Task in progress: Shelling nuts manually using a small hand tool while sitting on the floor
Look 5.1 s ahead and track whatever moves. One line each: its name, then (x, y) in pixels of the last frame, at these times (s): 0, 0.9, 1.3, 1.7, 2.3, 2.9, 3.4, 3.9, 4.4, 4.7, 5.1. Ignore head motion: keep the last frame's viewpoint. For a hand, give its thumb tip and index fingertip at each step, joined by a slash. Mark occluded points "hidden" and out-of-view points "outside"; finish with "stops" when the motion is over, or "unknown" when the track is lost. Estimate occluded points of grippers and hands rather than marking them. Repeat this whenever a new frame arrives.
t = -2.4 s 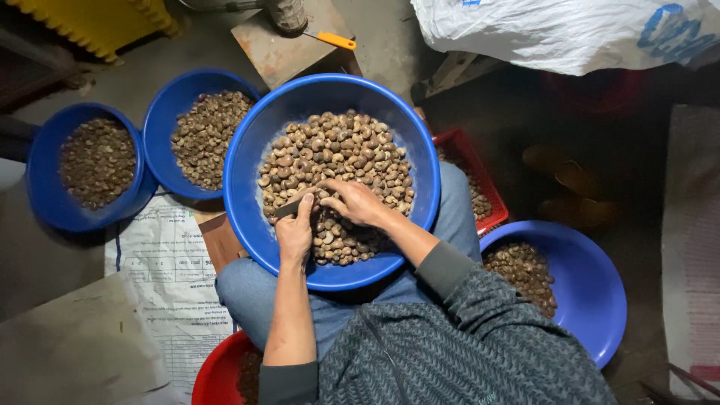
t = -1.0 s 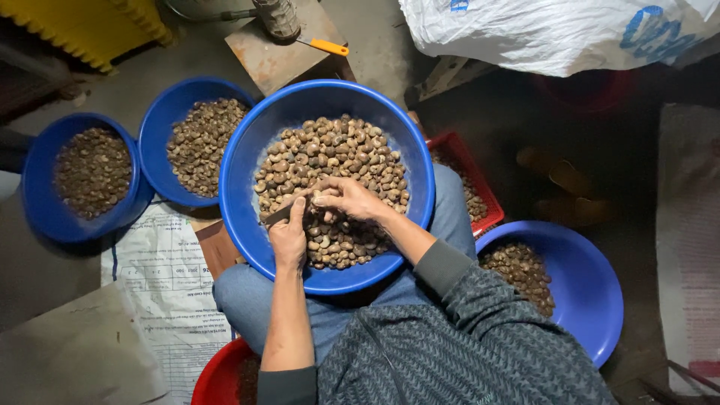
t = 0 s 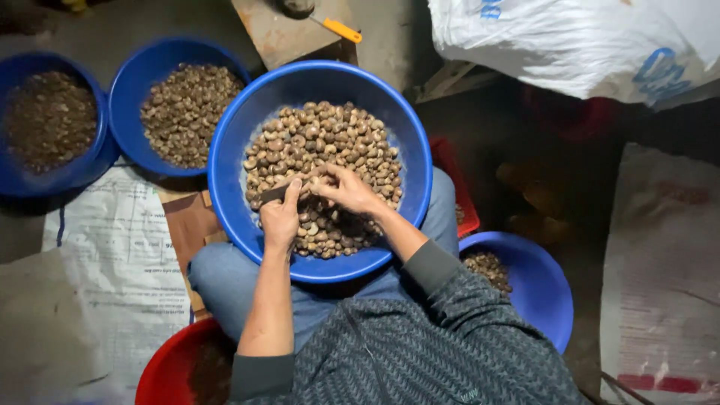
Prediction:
small dark shelling knife: (274, 194) (270, 191) (269, 190) (258, 193) (264, 196) (271, 196) (276, 201) stops
left hand: (300, 175)/(303, 186) (292, 178)/(297, 176) (291, 176)/(298, 177) (279, 176)/(288, 177) (283, 179)/(289, 178) (296, 178)/(297, 189) (302, 186)/(308, 192) (305, 184)/(309, 192) (304, 186)/(307, 185) (306, 183)/(308, 188) (298, 186)/(300, 183)
right hand: (315, 185)/(314, 175) (471, 244)/(479, 244) (489, 199)/(499, 188) (316, 212)/(313, 199) (321, 221)/(318, 218) (306, 198)/(303, 181) (316, 191)/(316, 175) (313, 192)/(308, 176) stops

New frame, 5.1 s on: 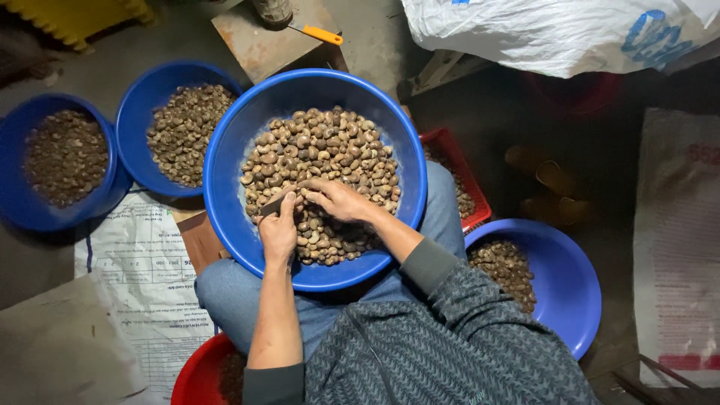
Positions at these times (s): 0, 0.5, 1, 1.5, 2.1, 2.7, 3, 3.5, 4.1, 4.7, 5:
handful of cashew nuts: hidden hidden hidden hidden hidden hidden hidden hidden (492, 179) (511, 218) hidden
left hand: (290, 194)/(292, 191) (292, 190)/(296, 201) (290, 193)/(294, 201) (292, 189)/(296, 192) (296, 191)/(302, 198) (293, 186)/(295, 188) (296, 180)/(300, 195) (297, 184)/(300, 197) (279, 190)/(284, 190) (280, 195)/(282, 189) (277, 189)/(281, 181)
right hand: (309, 197)/(300, 187) (310, 199)/(306, 193) (309, 198)/(310, 194) (309, 194)/(308, 189) (309, 195)/(303, 182) (307, 195)/(305, 181) (308, 195)/(304, 182) (306, 202)/(304, 186) (480, 178)/(491, 160) (505, 216)/(510, 207) (367, 152)/(359, 140)

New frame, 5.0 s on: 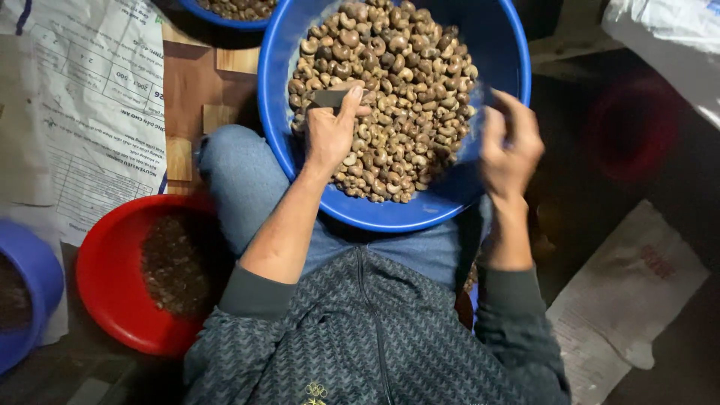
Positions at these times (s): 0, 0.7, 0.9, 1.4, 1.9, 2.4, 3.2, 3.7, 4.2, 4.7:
left hand: (360, 91)/(363, 84) (358, 93)/(359, 91) (354, 98)/(359, 94) (354, 93)/(358, 97) (349, 88)/(356, 101) (350, 88)/(350, 97) (361, 102)/(362, 107) (363, 105)/(361, 108) (369, 104)/(364, 113) (378, 91)/(364, 110)
right hand: (490, 111)/(493, 93) (385, 96)/(392, 82) (383, 97)/(383, 75) (371, 101)/(372, 75) (378, 105)/(373, 77) (372, 109)/(364, 93) (369, 111)/(365, 95) (370, 117)/(368, 98) (371, 114)/(373, 93) (368, 120)/(373, 97)

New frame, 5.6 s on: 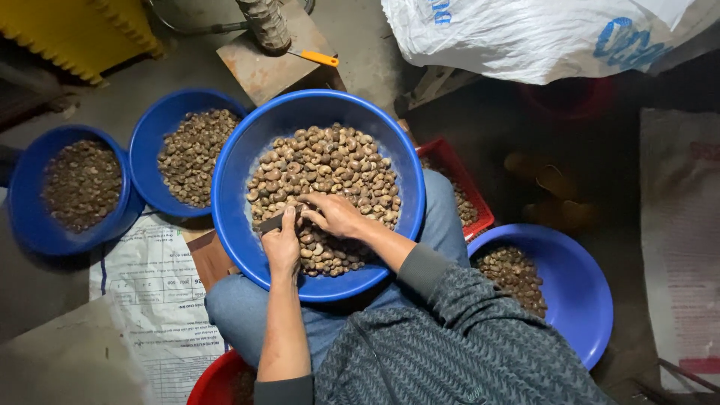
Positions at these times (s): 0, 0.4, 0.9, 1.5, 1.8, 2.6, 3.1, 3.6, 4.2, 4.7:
right hand: (304, 217)/(301, 201) (306, 217)/(302, 201) (307, 216)/(306, 201) (314, 201)/(305, 196) (316, 199)/(306, 192) (508, 244)/(516, 245) (410, 192)/(418, 181) (317, 221)/(310, 218) (310, 232)/(311, 218) (311, 208)/(307, 202)

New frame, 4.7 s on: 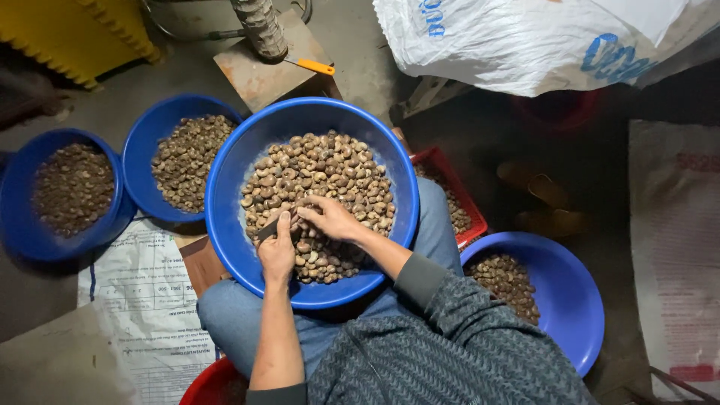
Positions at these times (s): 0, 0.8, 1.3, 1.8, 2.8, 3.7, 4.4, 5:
right hand: (304, 209)/(300, 203) (312, 215)/(311, 203) (304, 219)/(305, 203) (305, 224)/(302, 207) (307, 212)/(302, 203) stops

